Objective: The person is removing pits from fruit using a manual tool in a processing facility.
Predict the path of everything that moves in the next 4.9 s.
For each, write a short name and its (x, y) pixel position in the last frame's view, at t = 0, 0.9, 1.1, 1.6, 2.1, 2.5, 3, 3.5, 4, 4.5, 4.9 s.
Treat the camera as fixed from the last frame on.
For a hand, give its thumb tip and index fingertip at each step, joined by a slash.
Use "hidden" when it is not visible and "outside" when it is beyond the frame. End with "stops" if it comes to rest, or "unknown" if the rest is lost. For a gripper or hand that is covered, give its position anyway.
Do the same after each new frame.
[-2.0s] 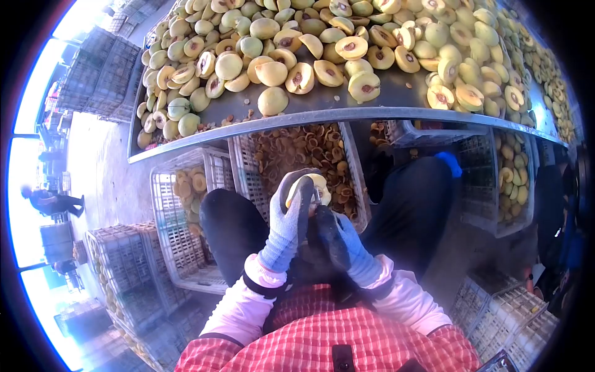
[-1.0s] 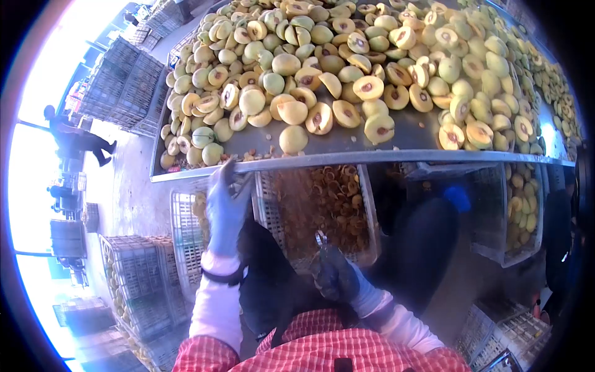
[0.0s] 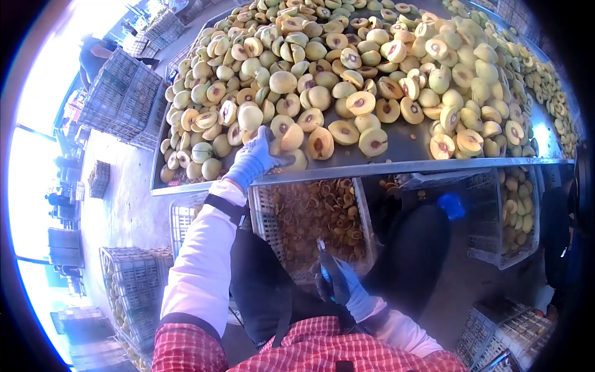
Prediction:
pitting tool with green and blue handle: (323, 252) (332, 256) (332, 254) (335, 271) (338, 261) (328, 248) (343, 232) (349, 242) (343, 255) (339, 263) (342, 273)
yellow peach half: (291, 138) (321, 238) (326, 239) (329, 242) (247, 245) hidden hidden hidden hidden hidden hidden
yellow peach half: (295, 161) (295, 161) (295, 161) (295, 161) (295, 161) (306, 181) (323, 213) (327, 246) (326, 245) (335, 248) (346, 252)
left hand: (292, 161)/(268, 134) (321, 230)/(324, 221) (327, 234)/(331, 225) (337, 244)/(335, 226) (230, 240)/(238, 233) (309, 163)/(282, 152) (315, 223)/(319, 190) (318, 233)/(332, 229) (320, 237)/(325, 226) (327, 239)/(333, 230) (340, 239)/(351, 237)
right hand: (323, 255)/(315, 271) (325, 262)/(324, 260) (334, 261)/(325, 264) (342, 258)/(335, 282) (344, 255)/(332, 272) (337, 249)/(322, 266) (345, 240)/(335, 246) (340, 250)/(346, 244) (334, 263)/(339, 260) (334, 272)/(336, 260) (350, 263)/(342, 288)

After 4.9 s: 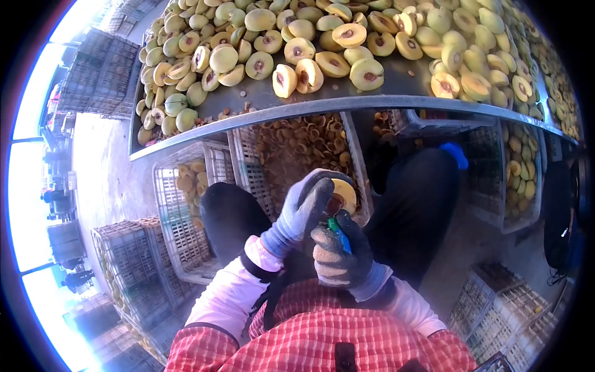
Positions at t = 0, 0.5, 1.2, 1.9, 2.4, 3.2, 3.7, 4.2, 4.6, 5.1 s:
pitting tool with green and blue handle: (334, 225) (311, 214) (353, 170) (329, 208) (325, 230) (307, 214) (321, 198) (329, 221) (317, 211) (357, 186)
yellow peach half: (284, 81) (284, 81) (321, 163) (313, 187) (311, 189) hidden hidden hidden hidden hidden
greenish peach half: (259, 65) (259, 65) (259, 65) (259, 65) (259, 65) (259, 65) (290, 77) (323, 93) (353, 86) (325, 189)
left hand: (329, 181)/(342, 180) (203, 154)/(189, 142) (325, 173)/(318, 144) (312, 181)/(315, 169) (320, 188)/(319, 169) (247, 113)/(224, 77) (336, 67)/(348, 41) (319, 80)/(308, 74) (361, 91)/(339, 78) (311, 182)/(320, 165)
right hand: (342, 212)/(334, 243) (321, 209)/(306, 233) (335, 180)/(334, 172) (319, 216)/(324, 209) (326, 213)/(309, 232) (311, 210)/(300, 236) (326, 201)/(310, 221) (337, 210)/(316, 233) (322, 204)/(309, 218) (337, 196)/(334, 185)

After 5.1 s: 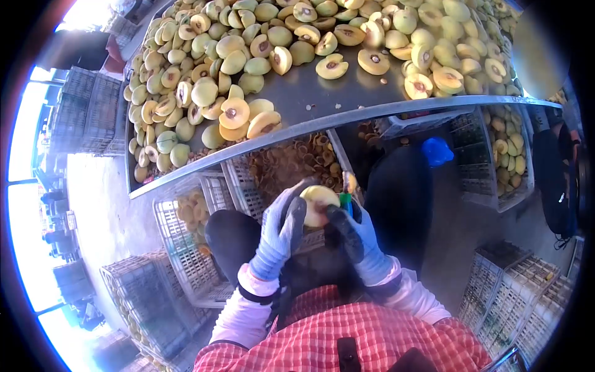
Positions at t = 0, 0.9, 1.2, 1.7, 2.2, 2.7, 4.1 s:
pitting tool with green and blue handle: (346, 198) (330, 225) (318, 227) (321, 229) (323, 246) (315, 246) hidden
greenish peach half: (318, 206) (291, 216) (299, 215) (304, 212) (308, 213) (310, 219) hidden
orange-yellow peach half: (264, 125) (264, 125) (264, 125) (264, 125) (264, 125) (264, 125) (279, 110)
left hand: (304, 203)/(310, 185) (275, 208)/(290, 201) (286, 212)/(293, 198) (302, 208)/(304, 200) (317, 215)/(310, 191) (305, 212)/(313, 207) (287, 116)/(272, 96)
right hand: (329, 210)/(325, 200) (313, 240)/(320, 230) (312, 238)/(318, 231) (315, 241)/(315, 232) (325, 227)/(318, 254) (321, 233)/(315, 259) (248, 303)/(248, 290)

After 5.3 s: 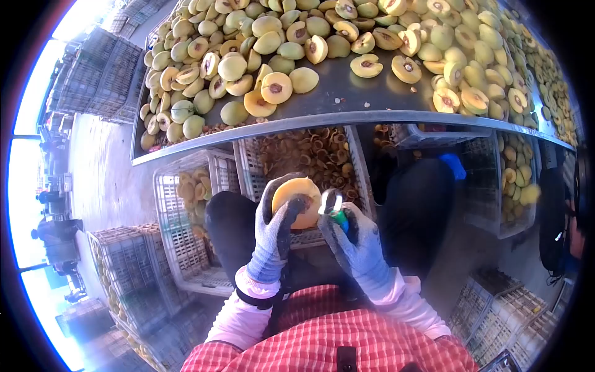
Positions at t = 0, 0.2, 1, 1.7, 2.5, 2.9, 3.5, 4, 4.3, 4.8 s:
pitting tool with green and blue handle: (337, 213) (327, 221) (339, 233) (316, 206) (330, 211) (331, 230) (316, 215) (363, 180) (346, 200) (345, 210)
orange-yellow peach half: (297, 202) (314, 203) (335, 204) hidden hidden hidden hidden hidden hidden hidden
yellow peach half: (259, 104) (259, 104) (259, 104) (284, 142) (318, 193) (326, 201) hidden hidden hidden hidden
yellow peach half: (276, 87) (276, 87) (276, 87) (276, 87) (276, 87) (276, 87) (276, 87) (328, 106) (338, 175) (334, 190)
left hand: (299, 199)/(298, 179) (301, 195)/(308, 175) (332, 191)/(343, 179) (276, 104)/(250, 85) (311, 189)/(310, 175) (321, 195)/(325, 176) (223, 155)/(207, 144) (337, 109)/(322, 89) (333, 166)/(334, 153) (335, 185)/(332, 168)
right hand: (324, 226)/(330, 218) (320, 229)/(325, 220) (346, 217)/(342, 252) (323, 215)/(304, 226) (323, 219)/(321, 212) (338, 222)/(326, 245) (324, 216)/(304, 226) (349, 194)/(341, 193) (338, 207)/(338, 201) (335, 226)/(332, 212)

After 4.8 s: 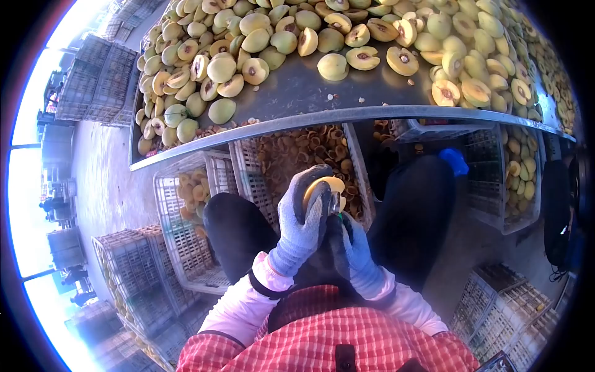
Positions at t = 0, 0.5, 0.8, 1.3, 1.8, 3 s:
pitting tool with green and blue handle: (338, 213) (335, 219) (335, 233) (317, 223) (323, 189) (366, 212)
yellow peach half: (324, 194) (323, 201) (331, 202) (192, 200) hidden hidden
greenish peach half: (222, 111) (222, 111) (222, 111) (222, 111) (240, 100) (302, 205)
left hand: (325, 189)/(322, 171) (324, 201)/(320, 176) (335, 200)/(337, 179) (192, 198)/(181, 191) (244, 97)/(248, 89) (296, 198)/(301, 189)
right hand: (328, 230)/(326, 214) (328, 229)/(323, 222) (343, 219)/(335, 251) (327, 216)/(311, 239) (328, 198)/(313, 215) (338, 226)/(339, 216)

